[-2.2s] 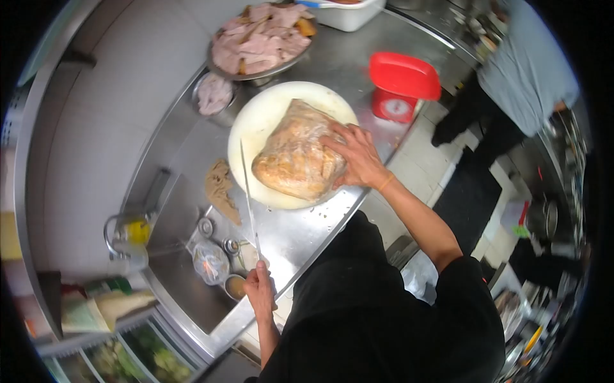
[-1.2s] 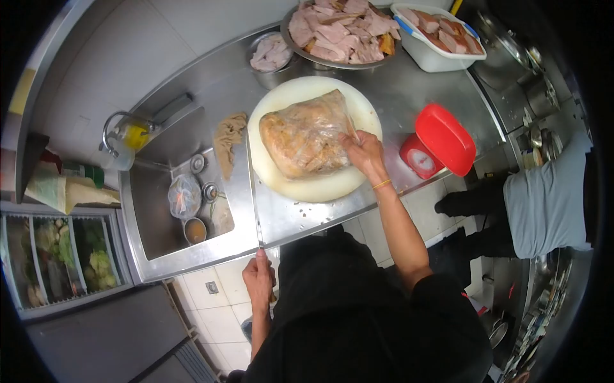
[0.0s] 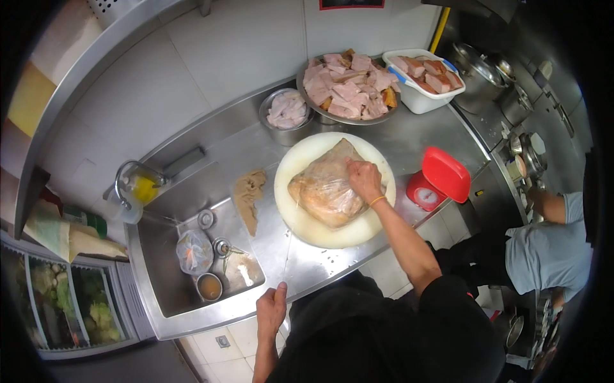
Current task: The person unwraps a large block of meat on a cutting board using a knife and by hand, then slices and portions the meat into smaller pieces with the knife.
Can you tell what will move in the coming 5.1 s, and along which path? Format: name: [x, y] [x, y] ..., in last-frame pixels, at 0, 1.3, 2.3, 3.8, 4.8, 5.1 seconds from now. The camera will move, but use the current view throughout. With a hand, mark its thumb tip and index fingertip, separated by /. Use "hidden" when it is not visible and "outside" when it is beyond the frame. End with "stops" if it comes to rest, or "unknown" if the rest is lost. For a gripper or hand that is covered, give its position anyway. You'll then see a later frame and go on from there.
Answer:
long knife with yellow handle: [287, 254] [311, 232] [310, 255] [285, 242] [318, 237] [318, 233]
clear plastic wrap: [333, 182] [348, 179] [347, 185] [345, 179] [342, 193] [340, 194]
left hand: [282, 284]/[282, 302] [295, 263]/[294, 289] [304, 297]/[310, 315] [282, 280]/[292, 299] [312, 275]/[312, 294] [311, 274]/[315, 294]
right hand: [347, 160]/[350, 173] [358, 170]/[360, 191] [379, 192]/[377, 190] [365, 181]/[376, 150] [345, 197]/[359, 194] [347, 187]/[355, 170]

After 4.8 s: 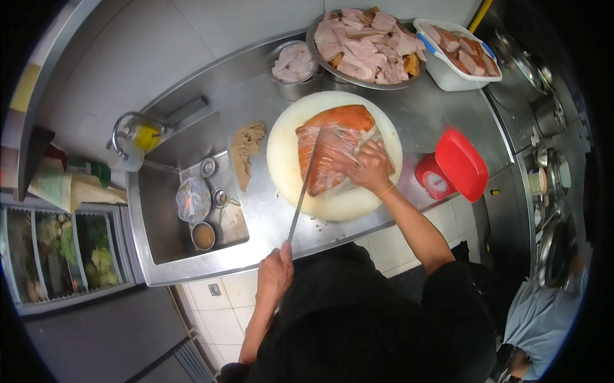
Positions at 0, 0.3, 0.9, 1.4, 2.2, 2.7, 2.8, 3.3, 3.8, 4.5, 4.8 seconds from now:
long knife with yellow handle: [300, 203] [302, 198] [302, 202] [316, 204] [312, 210] [281, 215] [290, 214] [300, 207] [270, 211] [275, 236] [274, 243]
large block of cured meat: [336, 148] [334, 147] [340, 151] [340, 151] [340, 151] [340, 151] [344, 157] [356, 151] [298, 119] [284, 139] [292, 145]
clear plastic wrap: [336, 158] [333, 159] [339, 162] [344, 161] [360, 181] [358, 193] [363, 193] [392, 188] [303, 148] [306, 158] [350, 151]
left hand: [286, 243]/[285, 262] [286, 242]/[288, 263] [287, 243]/[293, 265] [299, 243]/[305, 269] [293, 252]/[299, 281] [268, 260]/[279, 282] [274, 254]/[281, 277] [277, 248]/[279, 268] [266, 246]/[267, 267] [282, 274]/[278, 285] [275, 289]/[271, 299]
right hand: [338, 164]/[356, 163] [342, 153]/[355, 135] [338, 142]/[347, 138] [334, 141]/[350, 161] [370, 171]/[381, 189] [385, 160]/[399, 172] [387, 159]/[403, 179] [404, 148]/[391, 156] [280, 135]/[301, 135] [319, 161]/[323, 144] [368, 145]/[368, 127]

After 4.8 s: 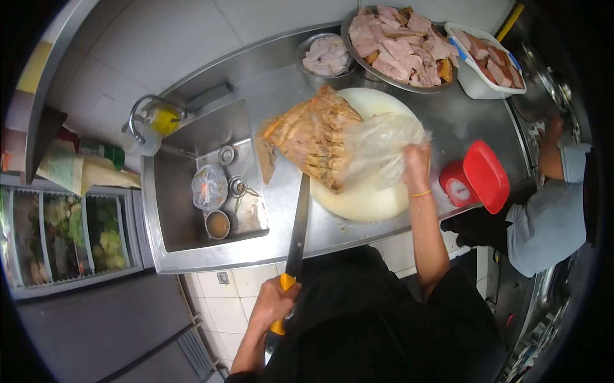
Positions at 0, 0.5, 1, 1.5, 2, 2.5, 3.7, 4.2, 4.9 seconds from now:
long knife with yellow handle: [298, 237] [299, 245] [269, 265] [269, 212] [255, 192] [255, 193] [257, 197] [272, 200] [302, 211]
large block of cured meat: [312, 137] [312, 137] [312, 137] [312, 137] [312, 137] [312, 137] [312, 137] [321, 139] [350, 136]
clear plastic wrap: [382, 149] [392, 138] [389, 135] [454, 186] [521, 211] [455, 380] hidden hidden hidden
left hand: [297, 285]/[292, 295] [301, 293]/[296, 301] [274, 319]/[271, 326] [284, 261]/[279, 271] [264, 238]/[259, 245] [256, 229]/[251, 236] [262, 238]/[259, 248] [287, 245]/[283, 254] [307, 254]/[299, 263]
right hand: [401, 145]/[401, 127] [393, 145]/[407, 111] [403, 139]/[400, 126] [459, 196]/[461, 181] [526, 233]/[537, 210] outside [372, 185]/[391, 164] [344, 133]/[351, 125] [375, 135]/[381, 111]

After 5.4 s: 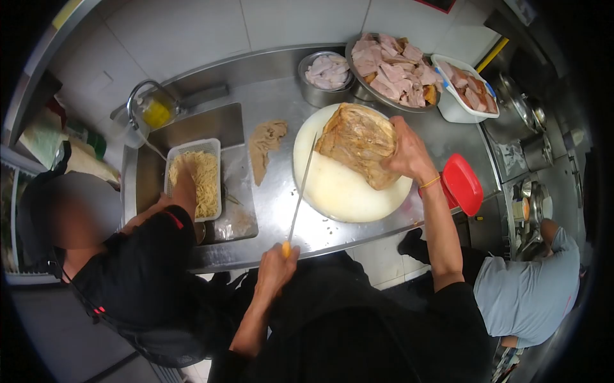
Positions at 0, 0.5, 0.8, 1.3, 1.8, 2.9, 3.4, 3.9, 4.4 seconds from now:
long knife with yellow handle: [298, 206] [297, 204] [294, 199] [315, 169] [316, 174] [317, 177] [322, 162] [321, 158] [315, 164]
left hand: [297, 247]/[284, 255] [295, 241]/[289, 258] [280, 231]/[281, 255] [295, 209]/[288, 227] [299, 214]/[287, 235] [299, 224]/[286, 245] [309, 198]/[297, 219] [311, 186]/[300, 209] [303, 196]/[293, 212]
right hand: [383, 159]/[390, 126] [351, 143]/[358, 110] [356, 145]/[360, 112] [349, 142]/[359, 113] [346, 140]/[358, 113] [342, 140]/[356, 111] [343, 141]/[353, 114] [346, 140]/[355, 110] [343, 143]/[350, 115]

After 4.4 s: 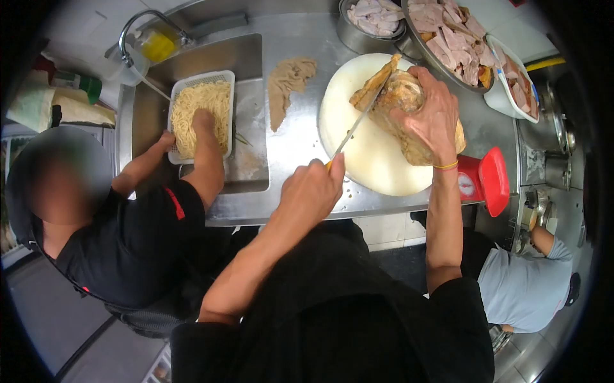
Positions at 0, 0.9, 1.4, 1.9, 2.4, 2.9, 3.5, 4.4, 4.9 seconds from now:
long knife with yellow handle: [357, 124] [357, 112] [352, 122] [349, 131] [330, 149] [323, 161] [316, 157] [305, 134] [300, 150]
large block of cured meat: [407, 113] [404, 110] [409, 108] [417, 111] [418, 111] [411, 126] stops
meat slice with rib bone: [374, 83] [374, 83] [374, 83] [374, 83] [374, 83] [374, 83] [374, 83] [374, 83] [377, 56]
small dark meat scrap: hidden hidden [350, 134] [350, 134] [350, 134] [350, 134] [342, 145] hidden hidden
left hand: [337, 162]/[319, 178] [344, 134]/[330, 159] [329, 162]/[313, 183] [317, 185]/[300, 207] [308, 206]/[302, 225] [316, 204]/[322, 228] [308, 203]/[317, 224] [290, 165]/[292, 194] [294, 197]/[303, 223]
right hand: [396, 107]/[410, 75] [396, 101]/[410, 69] [397, 95]/[413, 66] [413, 81]/[418, 59] [422, 72]/[420, 74] [387, 118]/[380, 98] [348, 146]/[343, 144] [414, 246]/[418, 237] [349, 73]/[367, 52]

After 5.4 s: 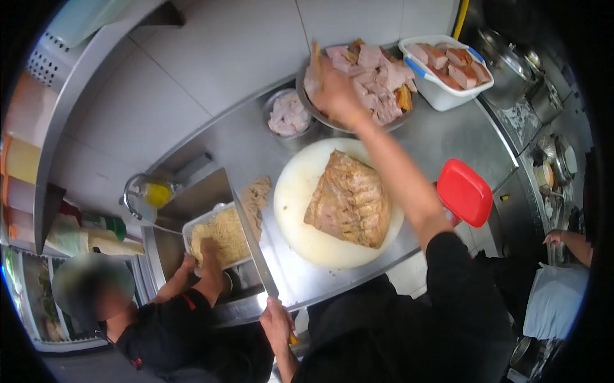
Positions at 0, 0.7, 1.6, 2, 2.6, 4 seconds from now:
long knife with yellow handle: [261, 263] [296, 295] [297, 239] [269, 239] [304, 283] [292, 270]
large block of cured meat: [350, 201] [350, 201] [348, 219] [329, 214] [331, 221] [335, 211]
meat slice with rib bone: [316, 65] [347, 67] stops
left hand: [268, 296]/[286, 311] [279, 335]/[283, 353] [281, 268]/[276, 285] [264, 271]/[270, 289] [302, 314]/[311, 328] [283, 308]/[291, 320]
right hand: [318, 90]/[321, 62] [361, 184]/[364, 162] [368, 236]/[383, 236] [305, 265]/[313, 252] [310, 201]/[326, 184] [344, 210]/[334, 188]

